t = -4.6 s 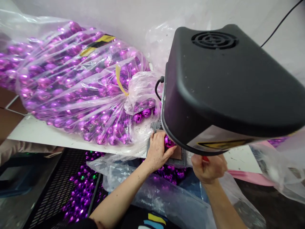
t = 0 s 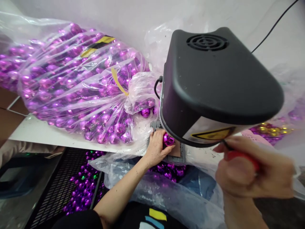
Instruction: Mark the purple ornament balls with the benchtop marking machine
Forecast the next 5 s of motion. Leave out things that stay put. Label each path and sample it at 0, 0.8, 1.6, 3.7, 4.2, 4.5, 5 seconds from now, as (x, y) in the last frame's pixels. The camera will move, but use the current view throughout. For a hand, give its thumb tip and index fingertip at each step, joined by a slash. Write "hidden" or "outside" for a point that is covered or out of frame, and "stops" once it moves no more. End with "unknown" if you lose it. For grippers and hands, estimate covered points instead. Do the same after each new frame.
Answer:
shiny purple ornament ball: (145, 113) (143, 113) (163, 138) (168, 140) (168, 140) (168, 140) hidden
red-handled machine lever: hidden (285, 126) (272, 92) hidden (209, 157) (226, 146) (282, 112)
left hand: (173, 145)/(171, 134) (146, 112)/(142, 110) (167, 143)/(164, 133) (172, 145)/(172, 133) (172, 145)/(171, 134) (172, 144)/(170, 133) (160, 172)/(166, 151)

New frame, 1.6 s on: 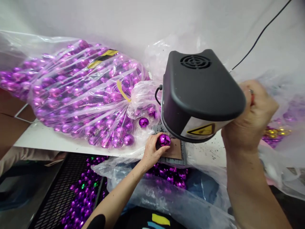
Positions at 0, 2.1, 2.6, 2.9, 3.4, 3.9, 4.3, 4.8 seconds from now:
shiny purple ornament ball: (143, 122) (143, 122) (143, 122) (143, 122) (143, 122) (149, 131) (156, 142) (162, 138)
red-handled machine lever: (251, 97) hidden (207, 156) (221, 145) (259, 113) (257, 106) (252, 93) (249, 98)
left hand: (168, 145)/(165, 136) (174, 147)/(173, 136) (173, 147)/(172, 137) (173, 147)/(171, 136) (163, 174)/(168, 153) unknown

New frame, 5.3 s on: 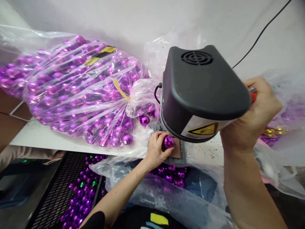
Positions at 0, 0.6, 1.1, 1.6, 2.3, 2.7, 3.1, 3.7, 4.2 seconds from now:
shiny purple ornament ball: (168, 142) (169, 142) (169, 141) (169, 141) (169, 141) (167, 169) hidden hidden hidden
shiny purple ornament ball: (144, 120) (144, 120) (144, 120) (144, 120) (144, 120) (144, 120) (147, 120) (160, 136) (170, 141)
red-handled machine lever: (252, 95) (251, 136) (225, 163) (219, 162) (234, 143) (248, 126) (262, 119) (253, 96) (253, 97)
left hand: (172, 145)/(169, 135) (174, 146)/(172, 136) (175, 146)/(172, 136) (174, 147)/(171, 136) (174, 146)/(171, 135) (173, 177)/(169, 151) (150, 120)/(147, 116) (163, 137)/(162, 130) (173, 146)/(170, 135)
right hand: (232, 81)/(227, 94) (232, 128)/(223, 120) (205, 156)/(210, 150) (204, 155)/(204, 151) unknown

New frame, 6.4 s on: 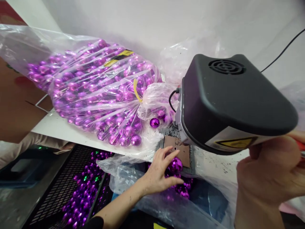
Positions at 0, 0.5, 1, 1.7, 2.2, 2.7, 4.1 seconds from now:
shiny purple ornament ball: (154, 123) (155, 121) (167, 138) (179, 149) (179, 148) (179, 147) (176, 174)
red-handled machine lever: (296, 141) (301, 131) (287, 111) (289, 111) (289, 154) (247, 177) (298, 135)
left hand: (181, 181)/(178, 152) (158, 122)/(159, 116) (171, 141)/(169, 132) (180, 154)/(180, 142) (182, 154)/(182, 142) (182, 154)/(183, 143) (179, 184)/(183, 164)
right hand: (273, 135)/(258, 124) (276, 115)/(257, 121) (262, 97)/(253, 110) (265, 96)/(253, 111) (270, 143)/(258, 132) (228, 166)/(228, 162) (281, 124)/(257, 118)

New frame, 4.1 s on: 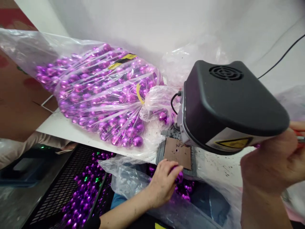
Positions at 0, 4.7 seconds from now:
right hand: (278, 127)/(257, 121) (140, 86)/(142, 88)

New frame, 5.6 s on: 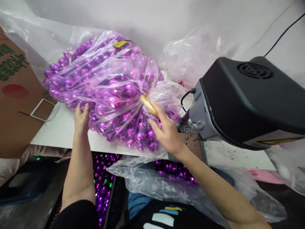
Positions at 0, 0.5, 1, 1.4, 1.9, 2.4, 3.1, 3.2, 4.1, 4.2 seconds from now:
shiny purple ornament ball: hidden hidden (161, 126) (161, 126) (167, 125) (185, 140) (192, 143) stops
red-handled machine lever: hidden hidden hidden hidden hidden (291, 102) (291, 102) (291, 102) (288, 165) (278, 169)
large tied clear bag of purple balls: (109, 92) (116, 95) stops
open clear plastic bag with purple balls: (172, 186) (181, 192) (183, 187) (181, 186) (184, 188) (187, 188) stops
left hand: (85, 106)/(81, 103) (163, 194)/(162, 194) (161, 148)/(162, 144) (150, 147)/(152, 143) (167, 130)/(168, 120) (190, 142)/(183, 134) (194, 148)/(191, 135) stops
right hand: (151, 120)/(151, 102) (199, 189)/(194, 188) (188, 183)/(181, 180) (182, 181)/(174, 178) (194, 191)/(182, 182) (236, 185)/(218, 170) (271, 163)/(254, 151) unknown

